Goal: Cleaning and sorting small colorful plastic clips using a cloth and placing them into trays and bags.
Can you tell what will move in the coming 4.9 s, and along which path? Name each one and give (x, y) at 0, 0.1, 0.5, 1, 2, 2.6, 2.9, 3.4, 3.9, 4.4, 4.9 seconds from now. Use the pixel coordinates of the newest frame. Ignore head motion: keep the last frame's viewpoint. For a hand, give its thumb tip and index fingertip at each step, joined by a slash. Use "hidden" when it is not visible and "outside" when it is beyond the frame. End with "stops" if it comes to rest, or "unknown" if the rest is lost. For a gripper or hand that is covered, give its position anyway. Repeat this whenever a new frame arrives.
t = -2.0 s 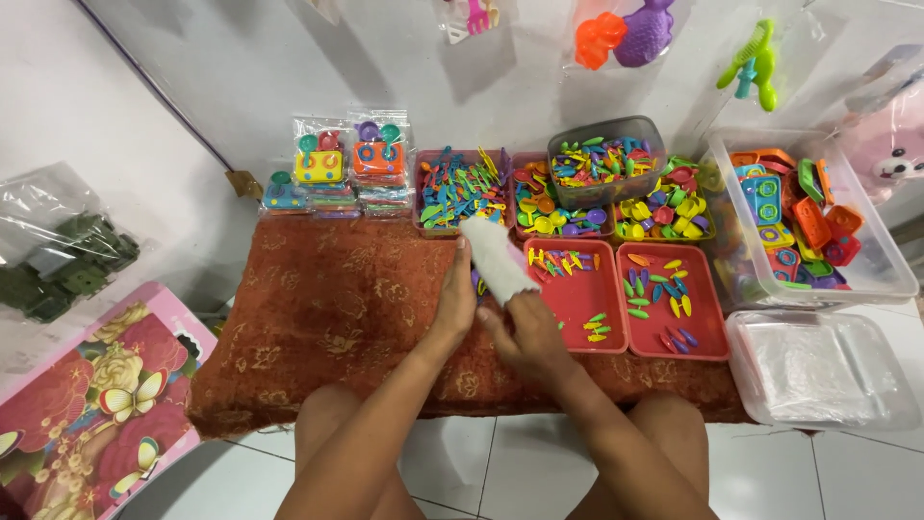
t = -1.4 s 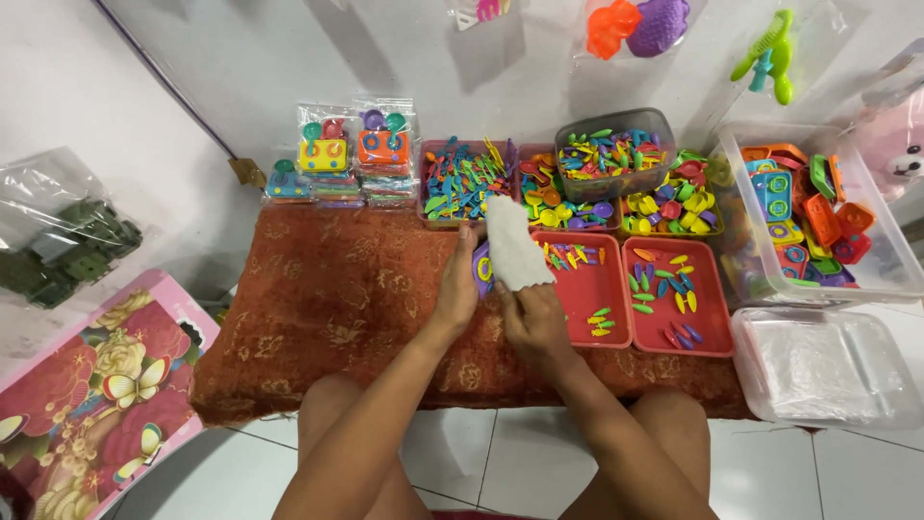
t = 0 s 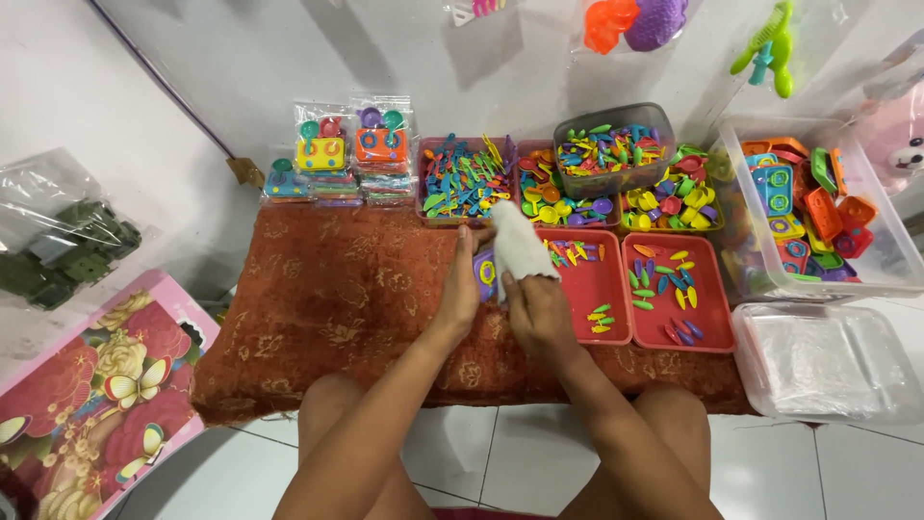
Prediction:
white cloth: (520, 246) (512, 246) (506, 250) (510, 247) (535, 235) (534, 233) (534, 231) (513, 245) (538, 240) (521, 239) (520, 242)
purple toy stove with yellow rings: (487, 272) (480, 267) (487, 283) (491, 273) (513, 264) (514, 259) (509, 265) (491, 263) (495, 256) (505, 268) (498, 270)
left hand: (464, 222)/(496, 221) (457, 224)/(495, 223) (473, 232)/(506, 236) (490, 238)/(515, 261) (526, 280)/(514, 220) (517, 257)/(510, 214) (502, 254)/(510, 237) (478, 237)/(500, 257) (486, 243)/(480, 216) (500, 248)/(504, 230) (490, 239)/(508, 257)
right hand: (500, 282)/(516, 309) (500, 292)/(513, 313) (488, 295)/(506, 315) (499, 285)/(507, 308) (541, 258)/(526, 288) (534, 262)/(525, 296) (526, 267)/(528, 298) (510, 282)/(514, 307) (552, 265)/(538, 288) (515, 273)/(521, 298) (519, 271)/(521, 302)

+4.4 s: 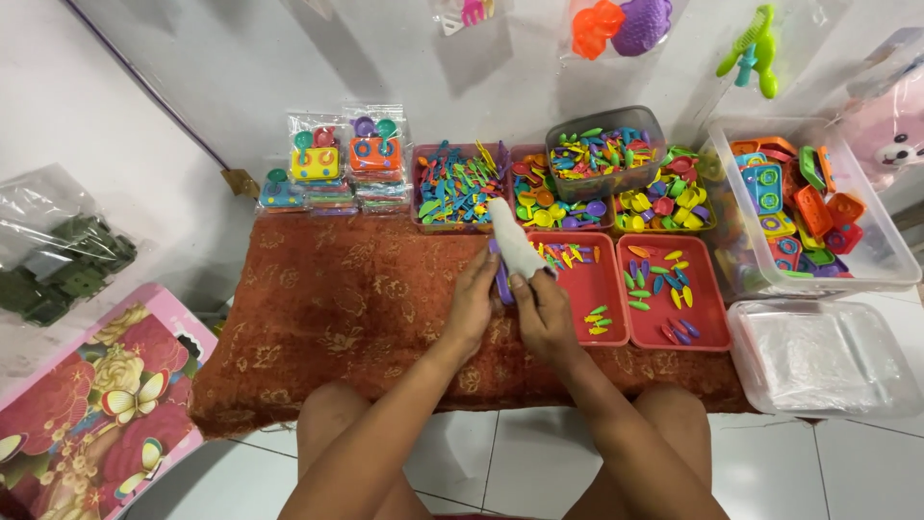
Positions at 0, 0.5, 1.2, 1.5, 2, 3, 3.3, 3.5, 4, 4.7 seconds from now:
white cloth: (515, 244) (515, 247) (507, 249) (511, 246) (484, 266) (490, 261) (491, 262) (507, 250) (503, 254) (531, 242)
purple toy stove with yellow rings: (501, 273) (494, 276) (482, 271) (488, 275) (481, 277) (467, 280) (467, 277) (483, 278) (488, 286) (514, 267)
left hand: (495, 254)/(499, 236) (485, 244)/(504, 262) (465, 241)/(483, 257) (474, 241)/(496, 254) (454, 229)/(470, 223) (448, 230)/(468, 232) (446, 227)/(466, 240) (471, 240)/(484, 257) (485, 250)/(506, 260) (523, 289)/(509, 229)
right hand: (511, 278)/(518, 303) (515, 276)/(517, 307) (511, 283)/(514, 302) (501, 285)/(516, 309) (477, 310)/(500, 330) (482, 302)/(506, 325) (488, 298)/(512, 324) (497, 288)/(518, 312) (496, 291)/(513, 319) (540, 257)/(534, 292)

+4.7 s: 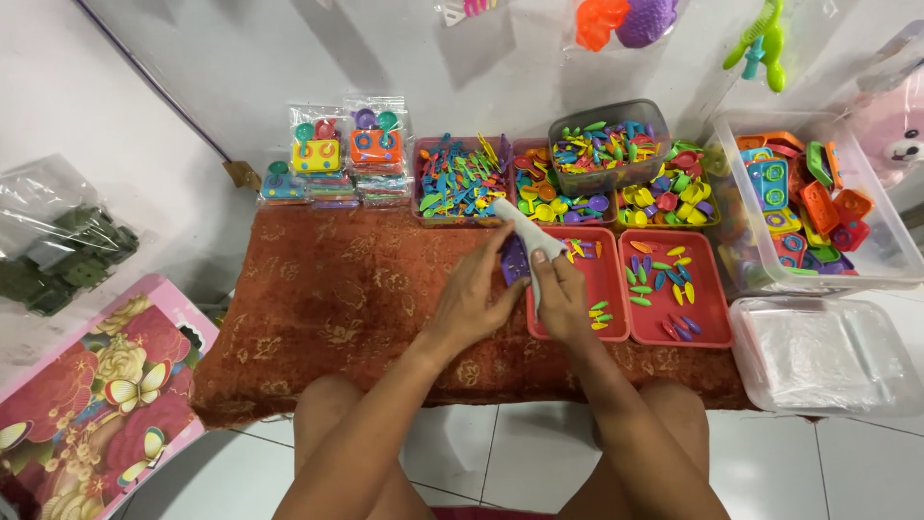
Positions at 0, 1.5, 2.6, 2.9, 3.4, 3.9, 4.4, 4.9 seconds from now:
white cloth: (531, 235) (517, 246) (533, 248) (537, 246) (527, 237) (521, 254) (502, 253) (510, 245)
purple toy stove with yellow rings: (514, 260) (489, 260) (508, 277) (511, 273) (510, 255) (503, 269) (479, 271) (488, 273)
left hand: (523, 282)/(509, 222) (470, 231)/(491, 244) (499, 255)/(520, 251) (497, 251)/(519, 239) (514, 272)/(506, 221) (498, 247)/(497, 226) (470, 249)/(494, 236) (480, 241)/(507, 247)
right hand: (541, 250)/(534, 286) (516, 268)/(520, 297) (522, 270)/(520, 252) (532, 260)/(519, 251) (519, 265)/(512, 261) (505, 272)/(510, 266) (494, 286)/(497, 318) (491, 274)/(497, 277)

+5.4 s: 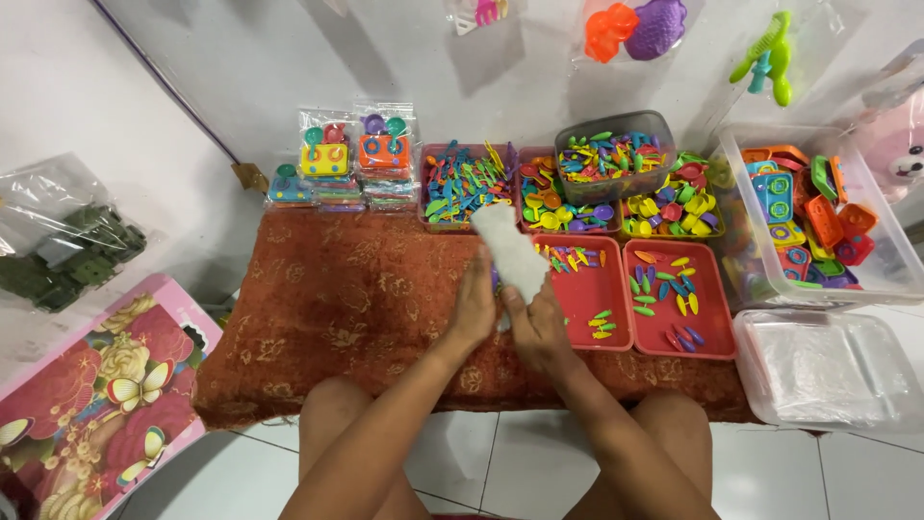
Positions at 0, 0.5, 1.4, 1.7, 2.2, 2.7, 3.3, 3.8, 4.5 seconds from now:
white cloth: (511, 254) (508, 255) (528, 244) (520, 247) (536, 240) (536, 248) (535, 245) (542, 245) (532, 252)
purple toy stove with yellow rings: (495, 276) (486, 275) (498, 281) (498, 281) (516, 273) (517, 271) (507, 263) (521, 261) (515, 252)
left hand: (486, 245)/(520, 254) (481, 247)/(514, 262) (496, 258)/(519, 249) (500, 255)/(522, 265) (515, 266)/(523, 233) (531, 275)/(513, 225) (524, 286)/(506, 228) (524, 285)/(520, 225) (519, 258)/(517, 220)
right hand: (505, 284)/(503, 306) (499, 279)/(506, 280) (508, 273)/(512, 267) (509, 277)/(508, 286) (528, 270)/(519, 300) (535, 265)/(520, 295) (537, 266)/(525, 296) (526, 264)/(534, 303) (515, 277)/(524, 314)

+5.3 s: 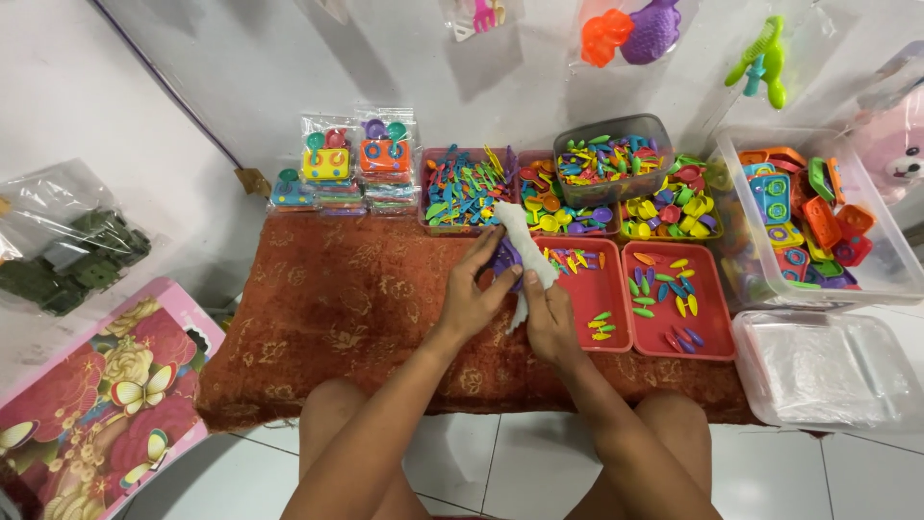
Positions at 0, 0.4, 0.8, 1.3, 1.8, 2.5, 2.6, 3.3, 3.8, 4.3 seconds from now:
white cloth: (525, 251) (525, 250) (523, 245) (520, 248) (509, 256) (510, 254) (522, 244) (520, 333) (480, 417) (485, 441)
purple toy stove with yellow rings: (505, 261) (511, 266) (494, 270) (489, 267) (487, 276) (489, 277) (494, 272) (488, 342) (462, 438) (470, 470)
left hand: (520, 270)/(504, 227) (512, 261)/(508, 231) (483, 254)/(506, 257) (472, 246)/(498, 247) (483, 258)/(500, 264) (478, 253)/(501, 254) (482, 245)/(507, 246) (465, 323)/(490, 321) (452, 423)/(479, 413) (458, 442)/(500, 438)
right hand: (531, 270)/(517, 310) (528, 276)/(518, 311) (502, 269)/(512, 259) (499, 275)/(505, 264) (500, 282)/(501, 280) (502, 281)/(506, 279) (508, 279)/(512, 285) (507, 383)/(508, 343) (479, 469)/(473, 436) (485, 491)/(482, 447)

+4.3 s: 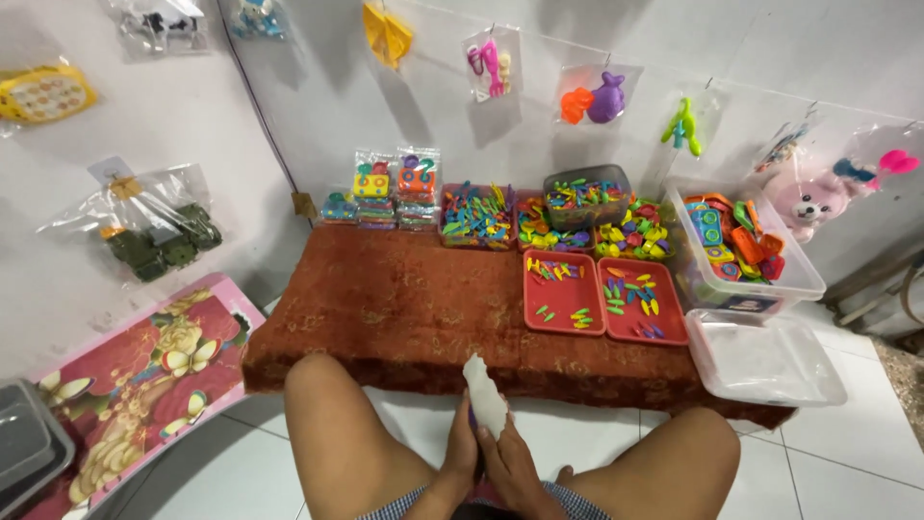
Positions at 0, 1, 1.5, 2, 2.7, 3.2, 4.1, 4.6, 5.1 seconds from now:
white cloth: (485, 397) (492, 389) (489, 394) (507, 382) (509, 382) (515, 373) (509, 383) (512, 395) (503, 403)
purple toy stove with yellow rings: (472, 417) (475, 414) (477, 413) (488, 413) (494, 391) (502, 391) (488, 399) (496, 425) (489, 429)
left hand: (464, 392)/(497, 395) (471, 383)/(499, 401) (468, 395)/(498, 387) (475, 393)/(496, 385) (502, 412)/(491, 368) (497, 411)/(497, 368) (480, 405)/(497, 386) (484, 406)/(505, 411) (479, 410)/(494, 412)
right hand: (484, 434)/(482, 405) (487, 429)/(483, 405) (491, 430)/(488, 392) (502, 420)/(496, 402) (515, 414)/(495, 423) (520, 408)/(501, 421) (506, 424)/(509, 385) (514, 427)/(504, 406) (512, 430)/(507, 399)

